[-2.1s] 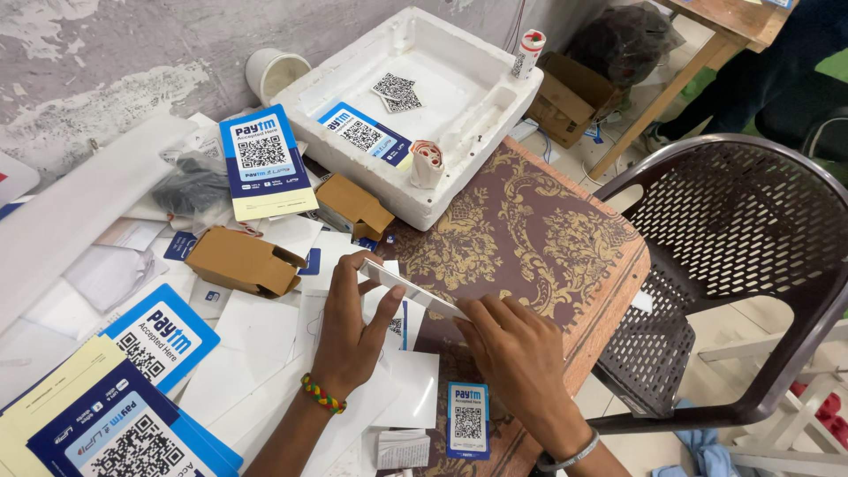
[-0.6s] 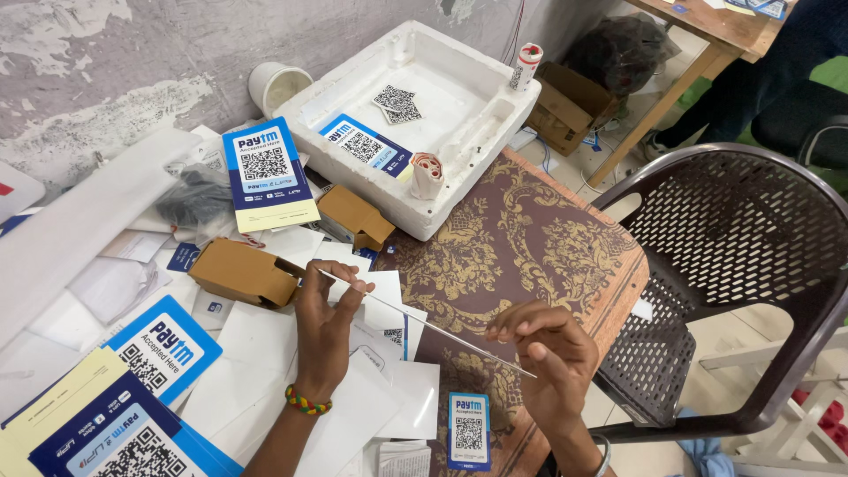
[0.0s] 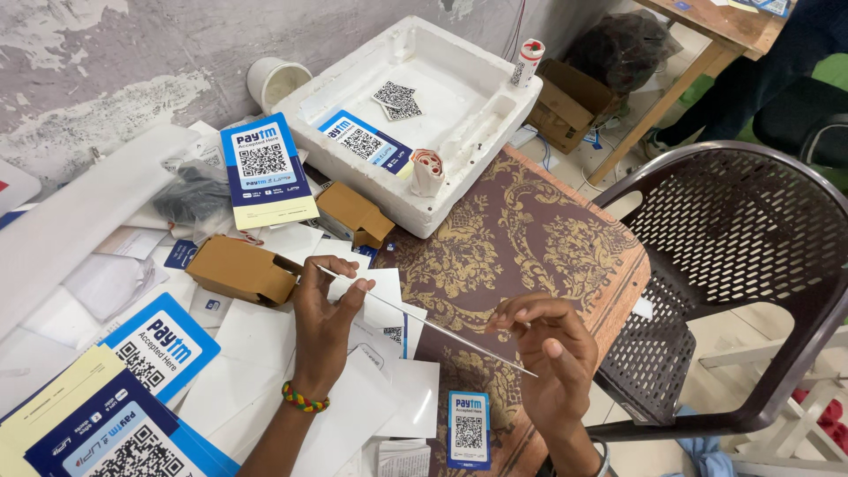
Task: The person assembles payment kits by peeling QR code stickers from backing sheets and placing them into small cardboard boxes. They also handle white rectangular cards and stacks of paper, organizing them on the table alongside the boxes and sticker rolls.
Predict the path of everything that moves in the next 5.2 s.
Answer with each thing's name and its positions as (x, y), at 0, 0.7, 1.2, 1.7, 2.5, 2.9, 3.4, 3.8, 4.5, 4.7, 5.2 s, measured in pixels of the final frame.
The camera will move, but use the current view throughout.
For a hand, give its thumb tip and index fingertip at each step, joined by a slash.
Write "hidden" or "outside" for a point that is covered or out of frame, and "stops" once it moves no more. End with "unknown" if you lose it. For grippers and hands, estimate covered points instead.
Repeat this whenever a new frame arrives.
long white card strip: (427, 321) (426, 323) (421, 318) (406, 317) (435, 303) (456, 308) (533, 249) (565, 253) (548, 243) (563, 256) (563, 256)
long white card strip: hidden hidden hidden hidden hidden hidden hidden hidden hidden (332, 455) (325, 423)
left hand: (366, 284)/(350, 274) (368, 283)/(351, 274) (370, 284)/(353, 278) (379, 291)/(360, 278) (456, 389)/(403, 247) (469, 394)/(440, 267) (436, 326)/(397, 243) (421, 317)/(396, 254) (417, 315)/(402, 265) (395, 308)/(368, 254) (382, 470)/(337, 353)
right hand: (553, 344)/(526, 320) (529, 335)/(493, 330) (475, 361)/(468, 329) (471, 370)/(455, 345) (460, 402)/(452, 321) (454, 402)/(456, 313) (555, 338)/(565, 274) (593, 305)/(599, 264) (554, 290)/(570, 242) (461, 369)/(449, 293) (375, 389)/(361, 311)

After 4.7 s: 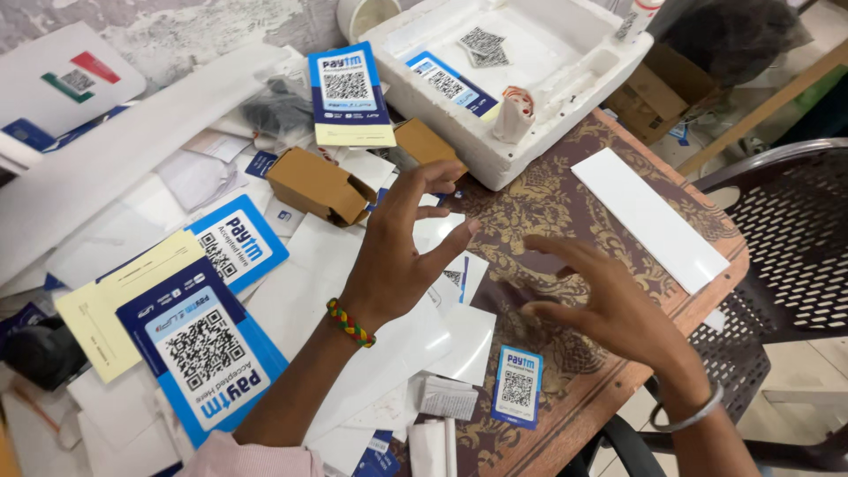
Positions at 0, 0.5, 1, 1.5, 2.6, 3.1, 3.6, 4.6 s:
long white card strip: (391, 358) (389, 327) (385, 311) (360, 293) (143, 316) (231, 327) (386, 362) (681, 208)
long white card strip: (457, 342) (454, 338) (445, 318) (428, 249) (409, 148) (294, 275) (394, 334) (679, 205)
left hand: (476, 228)/(458, 166) (424, 396)/(401, 271) (400, 352)/(360, 249) (365, 322)/(334, 229) (240, 315)/(123, 207) (330, 345)/(124, 204) (422, 422)/(411, 316) (398, 313)/(397, 246)
right hand: (526, 312)/(523, 236) (430, 317)/(427, 240) (451, 322)/(425, 239) (480, 242)/(486, 204) (492, 222)/(459, 197) (390, 348)/(366, 294) (395, 421)/(377, 294) (674, 259)/(721, 216)

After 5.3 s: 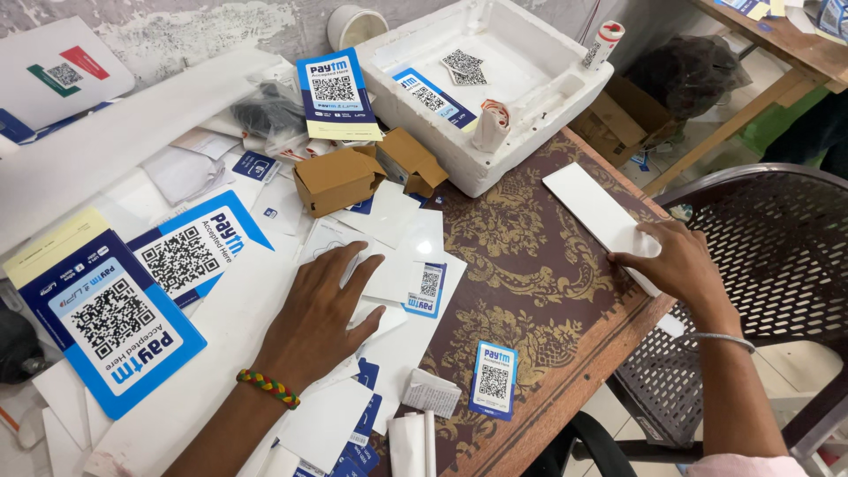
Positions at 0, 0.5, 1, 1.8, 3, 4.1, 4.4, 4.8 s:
long white card strip: (603, 223) (609, 226) (610, 222) (632, 211) (631, 203) (635, 205) (634, 203) (641, 210)
long white card strip: (603, 223) (608, 226) (609, 222) (631, 211) hidden hidden hidden hidden
left hand: (378, 314)/(375, 257) (379, 313)/(377, 258) (380, 314)/(375, 266) (379, 313)/(374, 276) stops
right hand: (610, 260)/(644, 230) (609, 254)/(644, 218) (603, 254)/(655, 211) (642, 241)/(663, 209) (613, 215)/(650, 192) (620, 216)/(657, 196) (619, 217)/(656, 198) (628, 211)/(660, 195)

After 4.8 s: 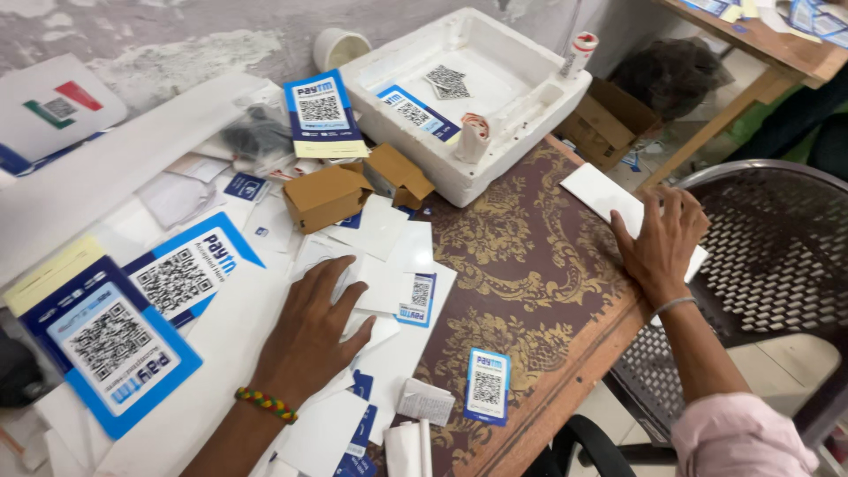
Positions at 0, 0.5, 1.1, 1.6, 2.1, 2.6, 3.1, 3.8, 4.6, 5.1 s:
long white card strip: (625, 215) (637, 228) stops
bunch of white card strips: hidden (378, 268) (395, 264) (402, 262) (390, 263) (432, 266) (545, 295) (627, 281) (401, 295) (418, 312)
small blue SIM card: hidden hidden hidden hidden hidden (413, 231) (531, 265) (432, 350) stops
left hand: (369, 324)/(359, 290) (354, 315)/(344, 279) (354, 307)/(322, 267) (339, 294)/(321, 267) (386, 333)/(373, 285) (373, 342)/(366, 276) (383, 348)/(375, 278) (397, 348)/(362, 261) (330, 305)/(299, 268) (365, 329)/(333, 287)
right hand: (614, 216)/(645, 199) (409, 250)/(413, 211) (407, 256)/(406, 220) (418, 242)/(410, 222) (396, 257)/(392, 234) (475, 259)/(473, 234) (611, 309)/(618, 274) (680, 328)/(690, 314) (493, 305)/(496, 286) (516, 287)/(496, 276)

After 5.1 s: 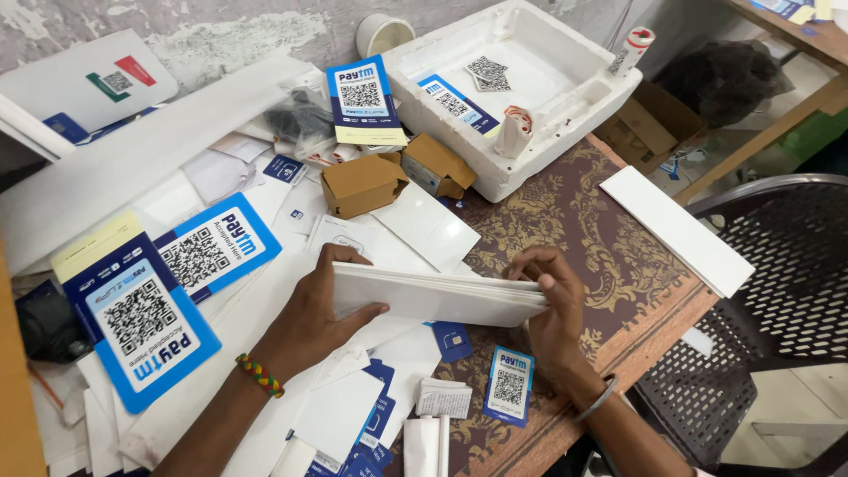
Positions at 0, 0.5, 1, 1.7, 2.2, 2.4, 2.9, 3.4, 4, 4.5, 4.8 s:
bunch of white card strips: (440, 294) (419, 327) (462, 260) (674, 192) (686, 212) (669, 224) (667, 218) stops
left hand: (385, 308)/(356, 263) (361, 336)/(352, 313) (366, 276)/(329, 214) (368, 283)/(359, 247) (364, 285)/(358, 256) (364, 284)/(358, 262) (364, 289)/(359, 273) (362, 286)/(357, 271) stops
right hand: (541, 277)/(520, 265) (465, 366)/(452, 313) (489, 343)/(481, 236) (622, 276)/(643, 210) (685, 241)/(715, 207) (665, 251)/(689, 215) (660, 246)/(693, 210) (660, 245)/(681, 214) (620, 210)/(657, 182) (628, 212)/(661, 185) (626, 210)/(671, 186)

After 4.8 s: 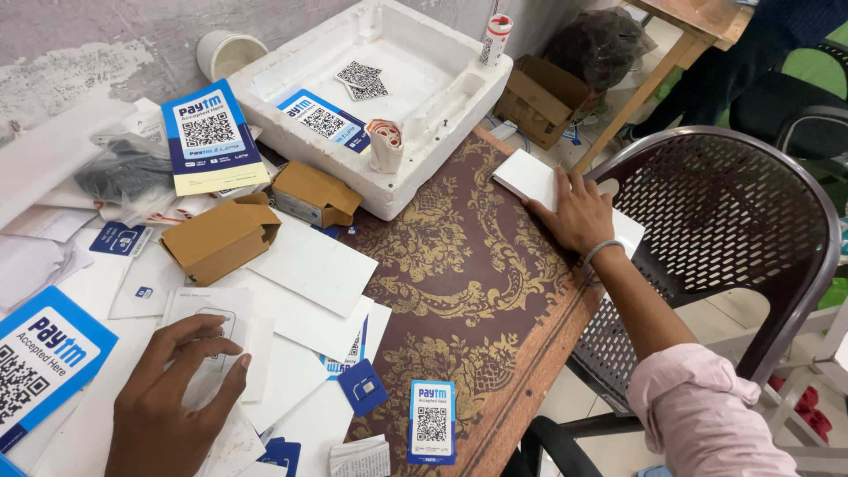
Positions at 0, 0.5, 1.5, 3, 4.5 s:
bunch of white card strips: (559, 199) (560, 199) (518, 247) stops
glossy white card strips: (314, 265) (314, 265) (300, 279) (297, 294) (356, 284)
left hand: (240, 366)/(233, 350) (248, 369)/(238, 353) (262, 391)/(249, 331) (245, 445)/(257, 419) outside/(216, 368)
right hand: (527, 201)/(563, 167) (522, 201)/(554, 157) (308, 351)/(301, 261) (331, 360)/(291, 289) (391, 350)/(378, 266)

